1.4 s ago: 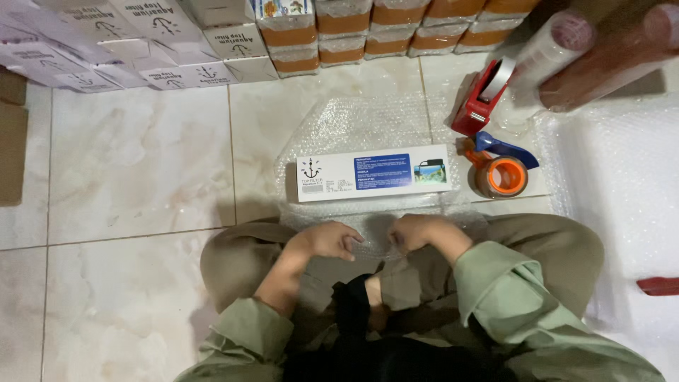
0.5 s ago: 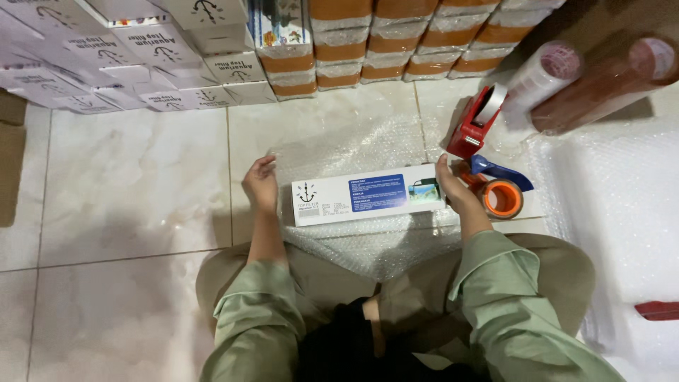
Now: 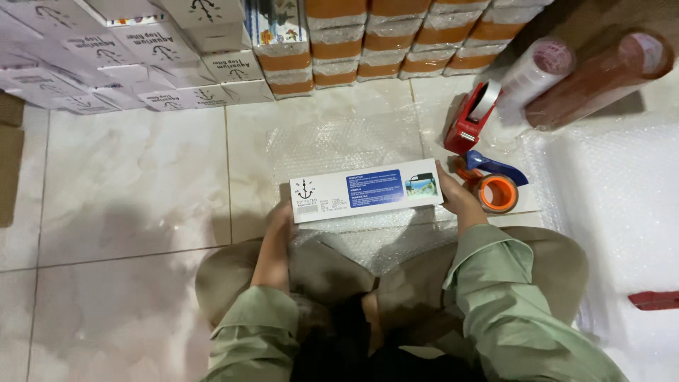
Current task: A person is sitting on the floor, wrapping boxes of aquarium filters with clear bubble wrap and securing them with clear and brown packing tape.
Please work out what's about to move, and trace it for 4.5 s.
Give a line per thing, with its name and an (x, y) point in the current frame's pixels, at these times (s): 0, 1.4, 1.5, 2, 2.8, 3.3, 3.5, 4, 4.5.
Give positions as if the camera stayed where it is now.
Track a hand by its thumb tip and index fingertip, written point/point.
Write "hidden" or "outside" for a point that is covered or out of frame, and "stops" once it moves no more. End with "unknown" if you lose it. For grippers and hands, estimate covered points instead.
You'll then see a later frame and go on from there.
left hand: (300, 204)/(302, 207) (305, 199)/(306, 206) (303, 200)/(306, 208) (297, 197)/(309, 201) (305, 196)/(304, 204) (309, 200)/(316, 203) (307, 197)/(305, 206) (302, 193)/(303, 206) (375, 276)/(362, 257)
right hand: (436, 160)/(422, 181) (430, 159)/(421, 176) (429, 158)/(421, 175) (428, 158)/(418, 173) (435, 163)/(420, 175) (434, 159)/(419, 174) (436, 162)/(422, 177) (421, 162)/(426, 176) (365, 256)/(362, 238)

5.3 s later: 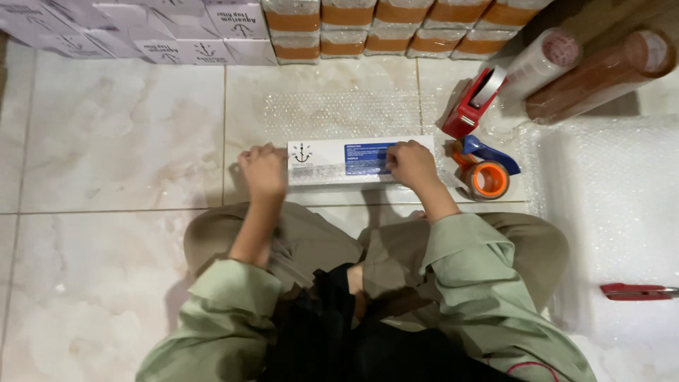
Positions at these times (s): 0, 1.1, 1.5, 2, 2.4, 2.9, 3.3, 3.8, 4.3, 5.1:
white aquarium filter box: (361, 161) (363, 160) (360, 171) (362, 169) (360, 171) (354, 173) (353, 176) (358, 171) (362, 169) (369, 170)
clear bubble wrap sheet: (350, 145) (358, 146) (359, 152) (361, 155) (362, 168) (346, 172) (346, 176) (352, 172) (357, 170) (365, 171)
left hand: (283, 160)/(279, 162) (356, 176)/(351, 148) (355, 139)/(348, 137) (351, 133)/(350, 128) (340, 163)/(342, 160) (230, 159)/(230, 161) (367, 190)/(368, 171) (368, 187)/(368, 172) (362, 173)/(364, 172) (358, 184)/(366, 173)
right hand: (393, 171)/(393, 170) (354, 178)/(363, 146) (350, 186)/(361, 158) (352, 184)/(356, 151) (351, 179)/(368, 156) (351, 181)/(372, 169) (356, 180)/(368, 167) (474, 158)/(465, 144) (361, 214)/(358, 192) (489, 186)/(490, 151)

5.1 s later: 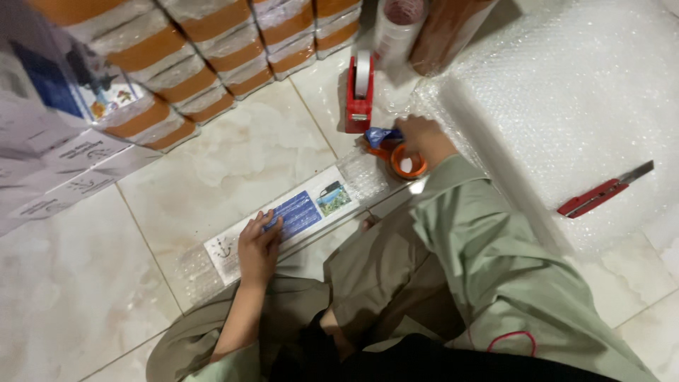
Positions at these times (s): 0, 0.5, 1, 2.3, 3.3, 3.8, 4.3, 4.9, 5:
white aquarium filter box: (281, 225) (283, 225) (281, 224) (271, 235) (271, 236) (272, 236) (246, 262) (238, 258) (238, 261)
clear bubble wrap sheet: (281, 225) (283, 225) (281, 224) (266, 237) (266, 240) (272, 236) (244, 260) (238, 252) (239, 255)
blue and orange tape gun with brown tape: (398, 152) (418, 159) (430, 155) stops
left hand: (281, 239)/(283, 226) (280, 239)/(282, 227) (281, 240)/(283, 228) (277, 244)/(270, 232) (272, 242)/(271, 230) (140, 309)/(138, 296) (281, 314)/(182, 299) (279, 298)/(253, 273) (269, 290)/(247, 286)
right hand: (410, 166)/(396, 132) (404, 134)/(400, 110) (362, 104)/(362, 111) (300, 193)/(309, 170) (286, 250)/(292, 247) (264, 277)/(216, 245) (285, 302)/(252, 210) (281, 264)/(275, 230) (272, 251)/(281, 251)

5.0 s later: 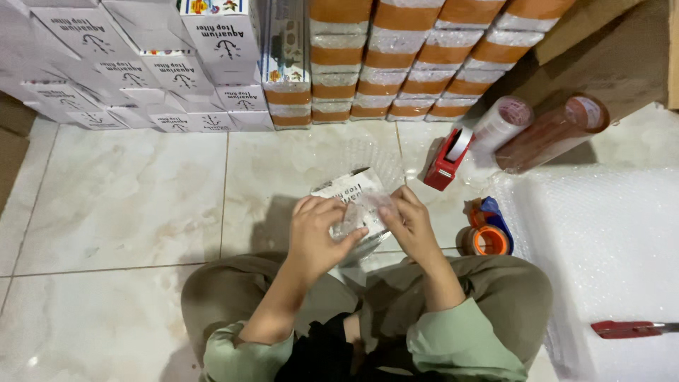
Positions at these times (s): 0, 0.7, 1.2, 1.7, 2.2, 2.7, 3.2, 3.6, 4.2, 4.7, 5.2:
white aquarium filter box: (352, 210) (357, 212) (356, 215) (353, 215) (358, 212) (371, 220) (375, 238) (374, 233) (369, 235) (368, 242) (359, 276)
clear bubble wrap sheet: (355, 206) (357, 208) (356, 215) (353, 215) (358, 212) (371, 220) (375, 238) (374, 233) (369, 235) (368, 242) (359, 276)
left hand: (367, 241)/(349, 231) (359, 222)/(356, 179) (352, 218)/(370, 202) (357, 224)/(371, 213) (354, 222)/(361, 223) (368, 236)/(377, 233) (377, 254)/(390, 250) (376, 247)/(392, 248) (387, 257)/(379, 252) (379, 259)/(371, 242) (315, 282)/(303, 263)
right hand: (381, 215)/(382, 220) (382, 204)/(376, 183) (379, 214)/(359, 211) (371, 218)/(362, 223) (378, 217)/(362, 215) (465, 163)/(466, 158) (451, 171)/(451, 175) (408, 183)/(407, 187) (387, 243)/(404, 264) (381, 271)/(416, 258) (430, 339)/(395, 266)

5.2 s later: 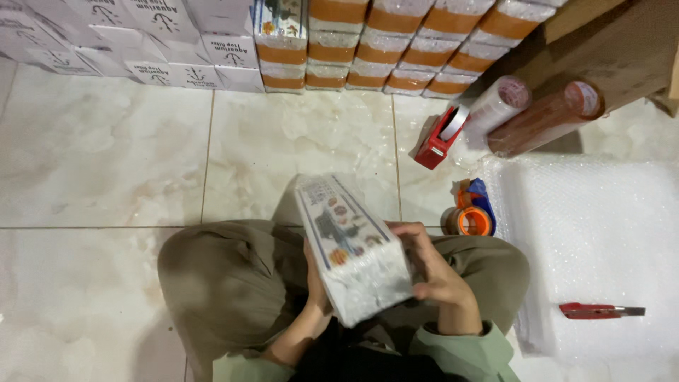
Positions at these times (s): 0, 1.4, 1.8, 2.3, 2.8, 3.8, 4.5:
white aquarium filter box: (350, 244) (360, 187) (366, 200) (368, 197) (364, 198) (378, 205) (376, 202)
clear bubble wrap sheet: (350, 244) (362, 180) (368, 194) (368, 197) (364, 198) (378, 205) (376, 202)
left hand: (305, 248)/(292, 229) (365, 208)/(361, 195) (367, 221)/(365, 176) (370, 210)/(389, 192) (374, 219)/(390, 207) (376, 223)/(390, 222) (374, 225)/(399, 231)
right hand: (420, 307)/(388, 236) (380, 186)/(399, 158) (386, 193)/(386, 168) (389, 201)/(385, 191) (391, 197)/(381, 194) (435, 166)/(434, 166) (401, 198)/(397, 206)

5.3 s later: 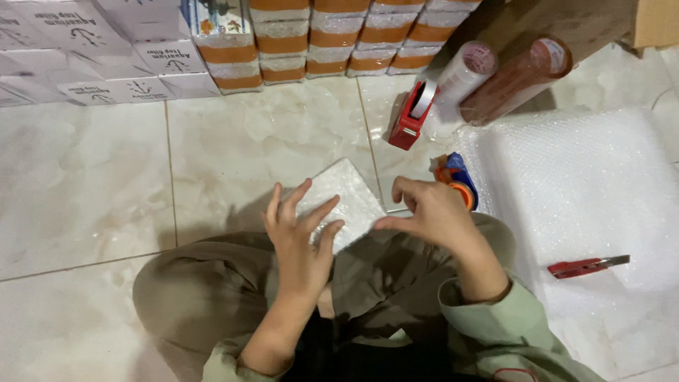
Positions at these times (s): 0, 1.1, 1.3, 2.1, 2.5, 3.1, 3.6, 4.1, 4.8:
white aquarium filter box: (335, 206) (342, 197) (341, 203) (260, 162) (252, 173) (239, 174) (311, 209) (190, 152) (205, 156)
clear bubble wrap sheet: (335, 206) (342, 197) (341, 203) (260, 162) (252, 173) (239, 174) (311, 209) (190, 152) (205, 156)
blue and orange tape gun with brown tape: (455, 180) (433, 186) (412, 214) (316, 187) (326, 209) (334, 217) (382, 219) (250, 170) (294, 215)
left hand: (341, 220)/(338, 206) (340, 204)/(343, 187) (345, 218)/(347, 194) (285, 204)/(270, 144) (225, 173)/(201, 122) (311, 228)/(327, 192) (305, 224)/(324, 179) (212, 181)/(227, 156) (247, 195)/(238, 151)
right hand: (375, 233)/(401, 209) (441, 218)/(435, 155) (425, 248)/(386, 197) (322, 222)/(315, 176) (341, 242)/(323, 205) (352, 248)/(332, 211) (399, 262)/(372, 198) (268, 208)/(248, 158) (309, 247)/(296, 213)

